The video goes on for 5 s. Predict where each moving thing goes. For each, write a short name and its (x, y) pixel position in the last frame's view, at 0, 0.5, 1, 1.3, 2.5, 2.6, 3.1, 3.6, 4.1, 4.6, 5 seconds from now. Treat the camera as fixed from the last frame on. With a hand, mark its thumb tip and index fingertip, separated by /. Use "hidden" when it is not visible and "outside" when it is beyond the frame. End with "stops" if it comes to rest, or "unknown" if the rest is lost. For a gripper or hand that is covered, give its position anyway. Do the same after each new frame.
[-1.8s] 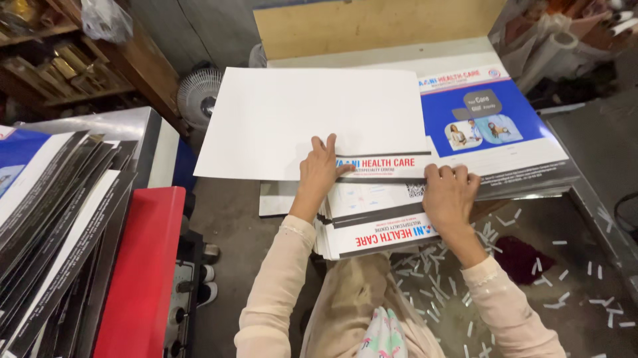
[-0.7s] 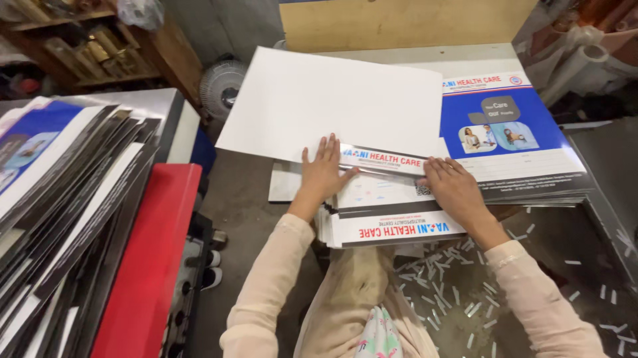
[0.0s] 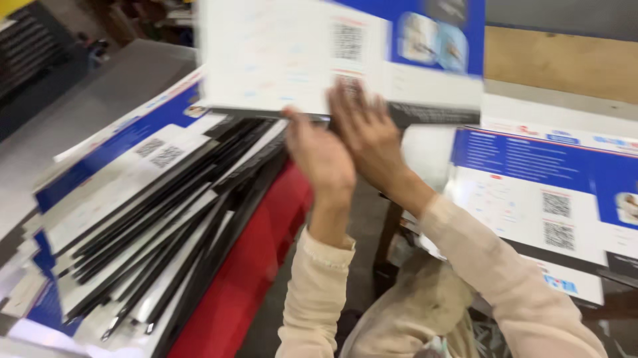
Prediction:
blue and white printed health care folder: (341, 58) (173, 146) (224, 90) stops
blue and white printed health care folder: (568, 194) (568, 194) (604, 199) (613, 196) (494, 151) (485, 150) (530, 153) (633, 123) (588, 132) (600, 129) (596, 127)
left hand: (286, 110)/(300, 100) (257, 227)/(248, 201) (454, 191)/(440, 164) (488, 210)/(483, 194) (523, 191)/(520, 165) (514, 194)/(501, 167) (471, 182)/(490, 178) (486, 158)/(500, 133) (484, 213)/(476, 185) (492, 213)/(502, 196) (496, 202)/(498, 195)
right hand: (340, 127)/(334, 90) (231, 183)/(189, 155) (481, 281)/(467, 226) (515, 217)/(507, 208) (527, 198)/(533, 170) (543, 202)/(557, 173) (620, 283)/(612, 262) (532, 224)/(521, 212) (492, 212)/(509, 195) (518, 204)/(522, 202) (508, 195)/(507, 194)

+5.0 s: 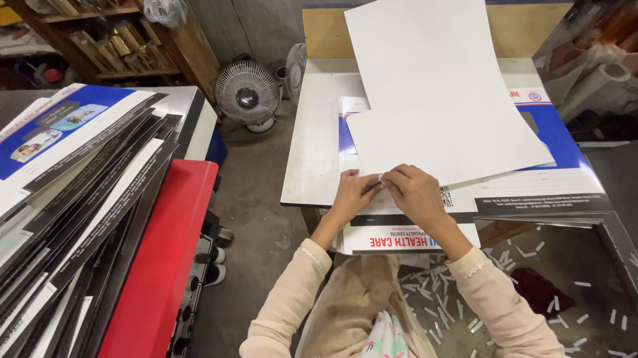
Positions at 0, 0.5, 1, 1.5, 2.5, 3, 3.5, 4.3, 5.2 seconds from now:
blue and white printed health care folder: (439, 99) (433, 97) (436, 101) (436, 99) (442, 104) (422, 104) (372, 118) (366, 131) (181, 75)
left hand: (384, 186)/(385, 178) (383, 193)/(384, 187) (378, 193)/(384, 187) (377, 195)/(384, 189) (389, 191)/(387, 182) (404, 191)/(399, 194) (380, 180)/(376, 170) (375, 173)/(364, 152) (156, 84)/(189, 96)
right hand: (386, 180)/(386, 179) (385, 187)/(385, 180) (384, 191)/(388, 185) (383, 192)/(385, 185) (451, 179)/(448, 174) (451, 223)/(456, 210) (462, 197)/(462, 196) (417, 205)/(442, 168) (227, 155)/(193, 120)

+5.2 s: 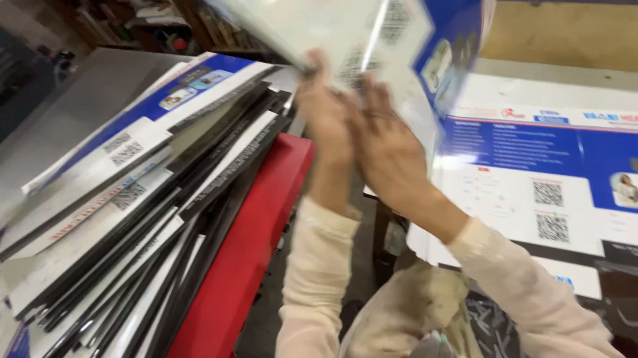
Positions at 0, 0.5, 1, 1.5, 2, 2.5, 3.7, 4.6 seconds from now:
blue and white printed health care folder: (374, 45) (142, 94) (138, 117) (223, 94) stops
blue and white printed health care folder: (553, 179) (553, 179) (553, 179) (553, 179) (615, 196) outside (481, 130) (601, 104)
left hand: (316, 53)/(336, 69) (225, 210)/(207, 188) (271, 224)/(263, 197) (351, 210)/(333, 178) (439, 229)/(430, 199) (593, 182)/outside (458, 177)/(445, 151) (438, 132)/(436, 98)
right hand: (360, 131)/(349, 91) (193, 126)/(163, 115) (189, 158)/(174, 152) (334, 187)/(314, 133) (483, 287)/(472, 231) outside (590, 215)/(617, 194) (516, 241)/(498, 224)

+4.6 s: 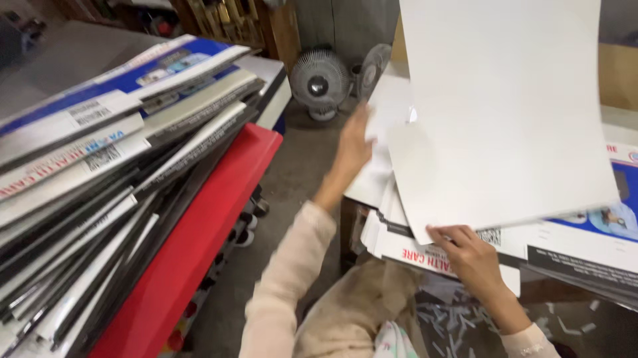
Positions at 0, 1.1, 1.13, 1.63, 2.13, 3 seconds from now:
blue and white printed health care folder: (503, 119) (470, 136) (467, 136) (448, 146) (443, 144) (447, 165)
left hand: (380, 138)/(376, 105) (400, 222)/(403, 211) (399, 220)/(402, 210) (395, 219)/(400, 211) (396, 222)/(400, 214) (410, 220)/(409, 208)
right hand: (445, 243)/(429, 227) (416, 211)/(417, 204) (414, 212)/(414, 203) (396, 212)/(396, 208) (397, 212)/(396, 207) (511, 230)/(521, 224)

